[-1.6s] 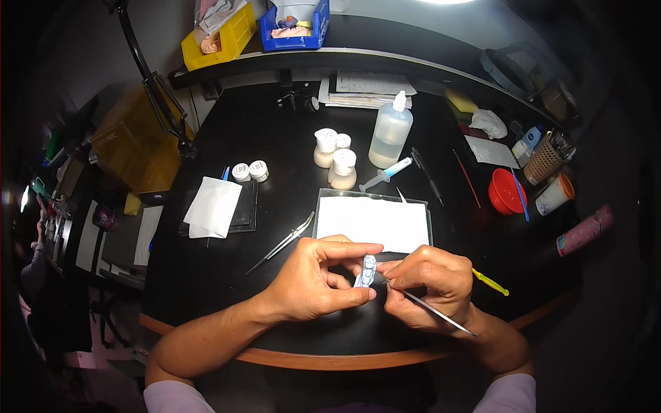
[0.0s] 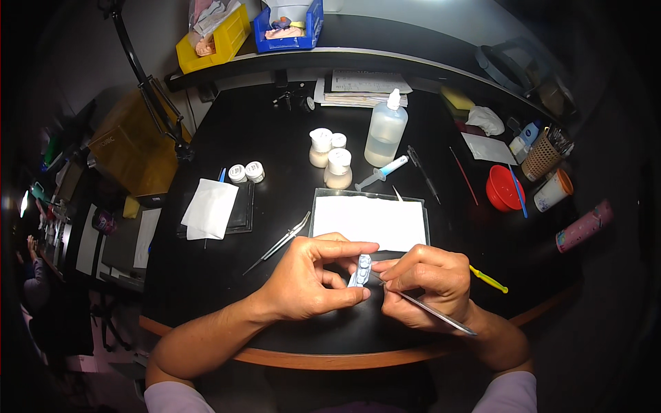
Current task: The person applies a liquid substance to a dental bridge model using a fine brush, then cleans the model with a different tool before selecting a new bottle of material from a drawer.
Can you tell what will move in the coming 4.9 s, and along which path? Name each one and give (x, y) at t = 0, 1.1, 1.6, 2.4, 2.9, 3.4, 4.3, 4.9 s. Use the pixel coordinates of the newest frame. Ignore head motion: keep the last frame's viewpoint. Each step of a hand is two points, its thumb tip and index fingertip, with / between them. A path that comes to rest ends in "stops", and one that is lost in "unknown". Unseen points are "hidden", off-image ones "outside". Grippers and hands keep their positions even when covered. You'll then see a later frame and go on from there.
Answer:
left hand: (362, 294)/(377, 251) (360, 292)/(374, 247) (362, 291)/(371, 243) (362, 289)/(372, 243) (362, 284)/(374, 238) (366, 284)/(372, 237) (368, 291)/(369, 241) (367, 291)/(370, 245)

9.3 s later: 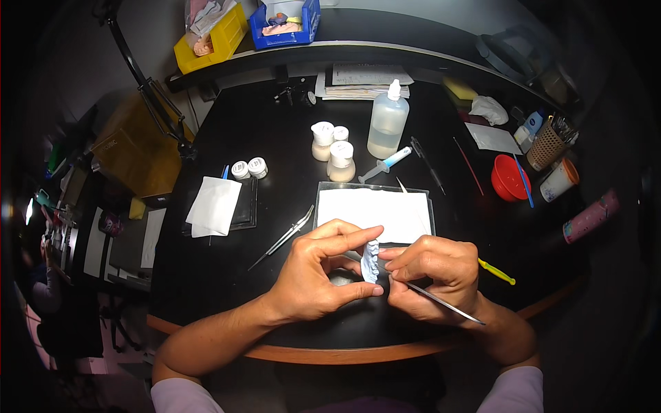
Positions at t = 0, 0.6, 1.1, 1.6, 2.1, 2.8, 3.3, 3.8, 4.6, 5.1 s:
pale blue dental model: (370, 262) (373, 260) (375, 258) (376, 257) (375, 265) (372, 270) (373, 269) (370, 268) (360, 276) (369, 281)
metal scalpel: (434, 297) (439, 296) (443, 296) (443, 294) (446, 293) (446, 294) (444, 290) (453, 283) (474, 228) (475, 250)
yellow toothbrush: (489, 267) (489, 267) (489, 267) (489, 267) (489, 267) (489, 267) (489, 267) (489, 267) (489, 270) (465, 271)
left hand: (379, 291)/(386, 230) (374, 295)/(385, 227) (371, 293)/(384, 226) (369, 291)/(382, 228) (365, 292)/(385, 236) (358, 294)/(379, 244) (363, 295)/(385, 243) (368, 296)/(384, 243) (372, 302)/(368, 259) (372, 308)/(377, 263)
right hand: (390, 281)/(400, 277) (398, 278)/(406, 278) (400, 276)/(408, 275) (401, 276)/(409, 275) (401, 282)/(407, 277) (400, 287)/(408, 281) (402, 277)/(412, 277) (413, 275)/(424, 275) (474, 260)/(479, 248) (453, 278)/(454, 268)

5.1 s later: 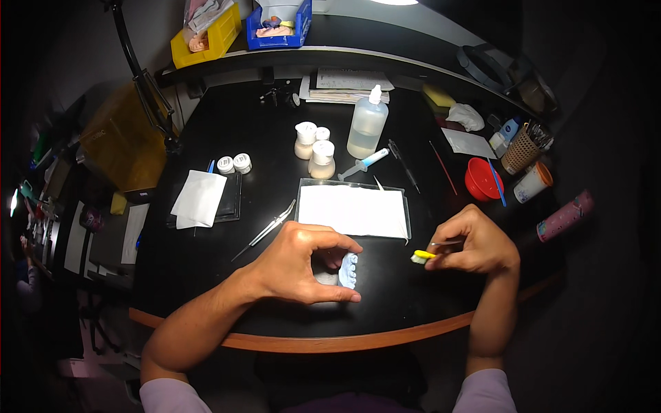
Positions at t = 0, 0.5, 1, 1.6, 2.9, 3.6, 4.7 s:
pale blue dental model: (348, 271) (350, 278) (355, 271) (353, 264) (350, 247) (365, 252) (357, 256)
metal scalpel: (448, 243) (400, 274) (388, 287) (402, 270) (386, 282) (404, 268) (447, 262)
yellow toothbrush: (439, 258) (379, 273) (373, 283) (382, 262) (385, 301) stops
left hand: (352, 297)/(355, 254) (346, 302)/(361, 261) (343, 298)/(364, 258) (349, 286)/(360, 244) (351, 272)/(346, 228) (351, 273)/(357, 244) (354, 279)/(365, 232)
right hand: (428, 269)/(429, 259) (384, 283)/(379, 275) (384, 290)/(379, 283) (383, 276)/(382, 266) (363, 286)/(378, 269) (387, 255)/(378, 237) (483, 266)/(409, 250)

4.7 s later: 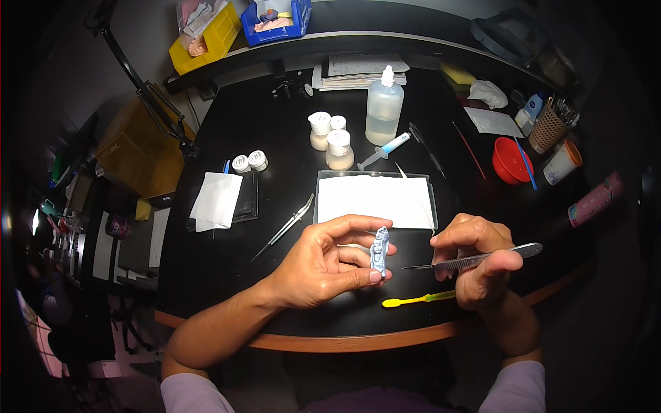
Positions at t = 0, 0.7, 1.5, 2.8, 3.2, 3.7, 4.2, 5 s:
metal scalpel: (473, 260) (451, 258) (442, 279) (438, 282) (441, 282) (446, 276) (443, 280) (440, 287)
right hand: (511, 266)/(433, 245) (406, 259)/(403, 254) (397, 263)/(407, 265) (397, 266)/(404, 269) (397, 268)/(406, 272) (397, 265)/(410, 268) (396, 266)/(409, 269) (396, 274)/(403, 276)

